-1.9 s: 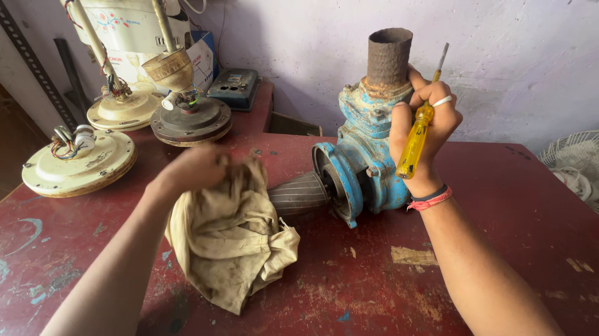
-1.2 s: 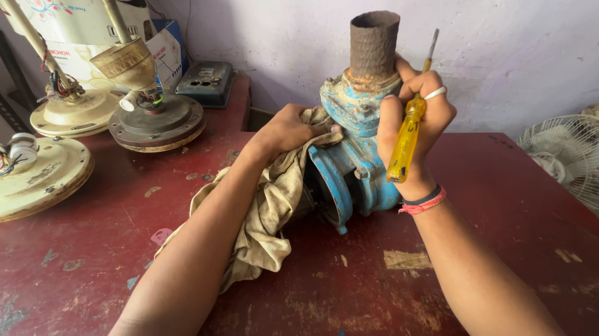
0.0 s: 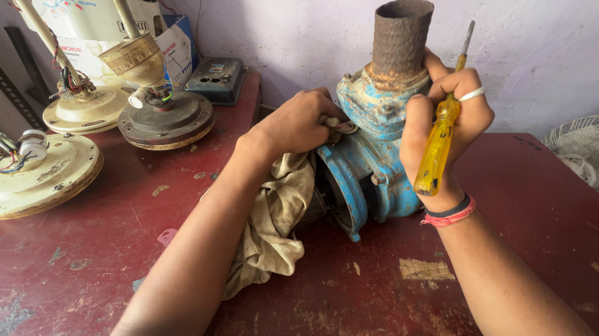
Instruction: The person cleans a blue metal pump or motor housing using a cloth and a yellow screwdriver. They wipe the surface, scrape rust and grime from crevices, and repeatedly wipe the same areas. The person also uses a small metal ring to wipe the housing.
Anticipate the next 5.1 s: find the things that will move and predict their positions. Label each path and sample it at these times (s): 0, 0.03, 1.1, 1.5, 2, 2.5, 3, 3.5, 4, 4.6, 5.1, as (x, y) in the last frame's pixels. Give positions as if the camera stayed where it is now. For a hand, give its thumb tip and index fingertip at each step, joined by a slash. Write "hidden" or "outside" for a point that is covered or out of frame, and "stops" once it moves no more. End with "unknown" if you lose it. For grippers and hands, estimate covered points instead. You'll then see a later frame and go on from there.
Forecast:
blue metal pump housing: (376, 149) (376, 150) (376, 149) (375, 150) (373, 150) (376, 148) (379, 147) (378, 146) (382, 146) (381, 128) (389, 139)
stained beige cloth: (276, 210) (276, 211) (273, 209) (272, 212) (270, 210) (274, 211) (272, 219) (262, 214) (275, 191) (262, 183) (291, 216)
yellow screwdriver: (445, 119) (445, 118) (446, 118) (444, 119) (445, 119) (449, 115) (451, 114) (455, 111) (453, 109) (450, 115) (458, 116)
left hand: (330, 134)/(344, 120) (328, 129)/(339, 118) (338, 116)/(334, 104) (336, 130)/(347, 116) (336, 127)/(340, 117) (333, 127)/(333, 119) (349, 161)/(345, 143) (294, 167)/(292, 148) (304, 102)/(308, 89) (372, 185)/(360, 193) (378, 148)/(333, 161)
right hand: (426, 99)/(434, 109) (425, 99)/(434, 108) (426, 97)/(436, 103) (424, 97)/(433, 104) (424, 99)/(436, 102) (430, 96)/(438, 99) (429, 88)/(436, 99) (429, 84)/(438, 98) (428, 84)/(436, 98) (430, 92)/(438, 101) (432, 90)/(440, 104)

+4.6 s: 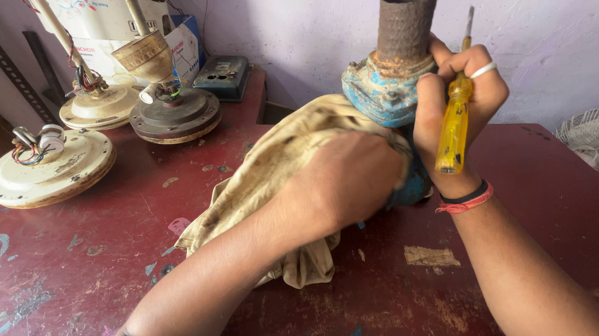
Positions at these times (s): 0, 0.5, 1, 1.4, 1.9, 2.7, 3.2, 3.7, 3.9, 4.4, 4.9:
blue metal pump housing: (388, 117) (396, 127) (396, 123) (398, 125) (398, 130) (383, 141) (392, 146) (385, 140) stops
stained beige cloth: (271, 173) (300, 205) (269, 177) (297, 205) (299, 213) (231, 200) (216, 190) stops
yellow screwdriver: (458, 101) (475, 104) (473, 114) (483, 119) (478, 122) (480, 102) hidden (474, 172) (466, 174) (454, 173) (454, 173)
left hand: (380, 173)/(368, 181) (386, 137)/(341, 152) (377, 173)/(365, 178) (353, 136)/(339, 142) (370, 161)/(350, 163) (226, 83)/(217, 63) (359, 133)/(354, 102) (344, 132)/(348, 101) stops
right hand: (437, 78)/(446, 88) (439, 76)/(447, 91) (443, 84)/(454, 92) (440, 80)/(446, 97) (441, 87)/(449, 96) (447, 94)/(454, 99) (477, 109)/(486, 104) (470, 175)/(470, 168) (466, 182)/(467, 172) (445, 171)/(443, 164) (433, 195)/(440, 189)

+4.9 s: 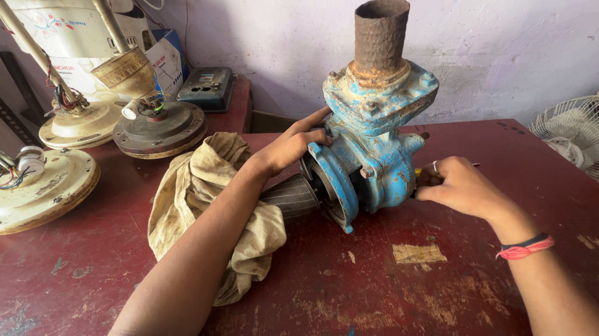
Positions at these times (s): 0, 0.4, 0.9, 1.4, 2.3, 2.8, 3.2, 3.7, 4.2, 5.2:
black tape roll: (416, 193) (421, 210) stops
small grey-green sandpaper piece: (427, 178) (427, 178) (430, 178) (429, 177) (458, 137) (341, 144) (337, 142) (338, 139) (337, 133) (356, 139)
left hand: (327, 140)/(330, 107) (325, 138)/(330, 107) (324, 139)/(331, 107) (325, 138)/(330, 106) (326, 139)/(334, 106) (327, 142)/(335, 105) (328, 137)/(335, 105) (330, 139)/(336, 106) (330, 139)/(336, 107) (350, 136)/(330, 117)
right hand: (418, 192)/(424, 186) (448, 189)/(445, 185) (420, 184)/(427, 175) (418, 182)/(427, 176) (478, 156)/(486, 170) (367, 173)/(363, 159) (336, 185)/(355, 152) (341, 169)/(351, 150) (355, 165)/(356, 149) (361, 181)/(365, 156)

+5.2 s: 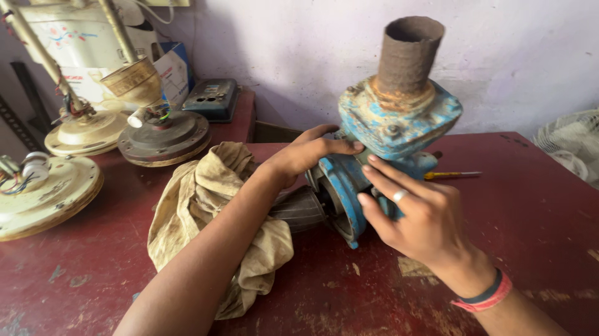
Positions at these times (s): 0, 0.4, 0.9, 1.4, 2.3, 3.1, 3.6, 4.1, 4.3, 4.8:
blue metal pump housing: (376, 153) (380, 154) (381, 156) (383, 173) (387, 180) (388, 178) (389, 179) (389, 179) (389, 182) (387, 177)
small grey-green sandpaper piece: (363, 154) (370, 158) (374, 166) (348, 145) (349, 151) (356, 170) (352, 148) (353, 147) (354, 146) (347, 139)
left hand: (357, 150)/(336, 130) (370, 178)/(345, 165) (393, 222)/(359, 164) (357, 154)/(324, 122) (346, 134)/(342, 141) (354, 145)/(337, 142) (343, 142)/(339, 149) (333, 107)/(344, 106) (354, 146)/(347, 154) (357, 147)/(343, 138)
right hand: (367, 195)/(371, 171) (384, 193)/(384, 172) (417, 173)/(427, 147) (423, 159)/(423, 159) (427, 167)/(422, 161) (427, 164)/(424, 167) (428, 166)/(426, 177) (431, 168)/(425, 174) (437, 170)/(428, 156) (433, 177)/(424, 167)

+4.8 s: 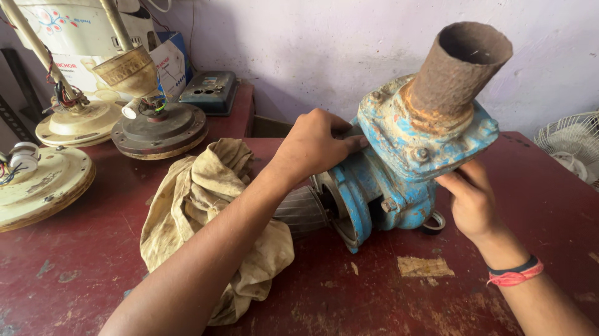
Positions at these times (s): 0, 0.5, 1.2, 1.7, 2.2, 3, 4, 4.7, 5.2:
blue metal pump housing: (391, 174) (393, 172) (395, 167) (394, 165) (394, 164) (393, 158) (394, 158) (391, 161) (390, 161)
small grey-green sandpaper piece: (352, 133) (366, 145) (355, 129) (355, 128) (357, 130) hidden hidden hidden (342, 134)
left hand: (362, 142)/(347, 132) (358, 149)/(351, 150) (374, 135)/(357, 141) (364, 134)/(353, 140) (362, 140)/(347, 144) (414, 196)/(356, 128) (404, 218)/(351, 129) (356, 155)/(344, 154) (352, 143)/(362, 137)
right hand: (439, 174)/(430, 164) (440, 159)/(433, 150) (443, 152)/(443, 155) (444, 154)/(439, 153) (436, 154)/(435, 156) (436, 145)/(432, 155) (437, 146)/(434, 159) (433, 146)/(431, 160) (437, 150)/(434, 156)

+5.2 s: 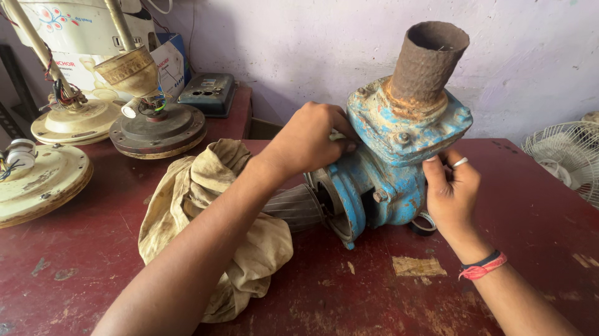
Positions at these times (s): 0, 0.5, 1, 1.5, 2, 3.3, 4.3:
left hand: (347, 145)/(357, 140) (338, 142)/(355, 138) (336, 135)/(352, 131) (333, 138)/(352, 132) (329, 132)/(347, 125) (333, 131)/(351, 127) (334, 131)/(351, 127)

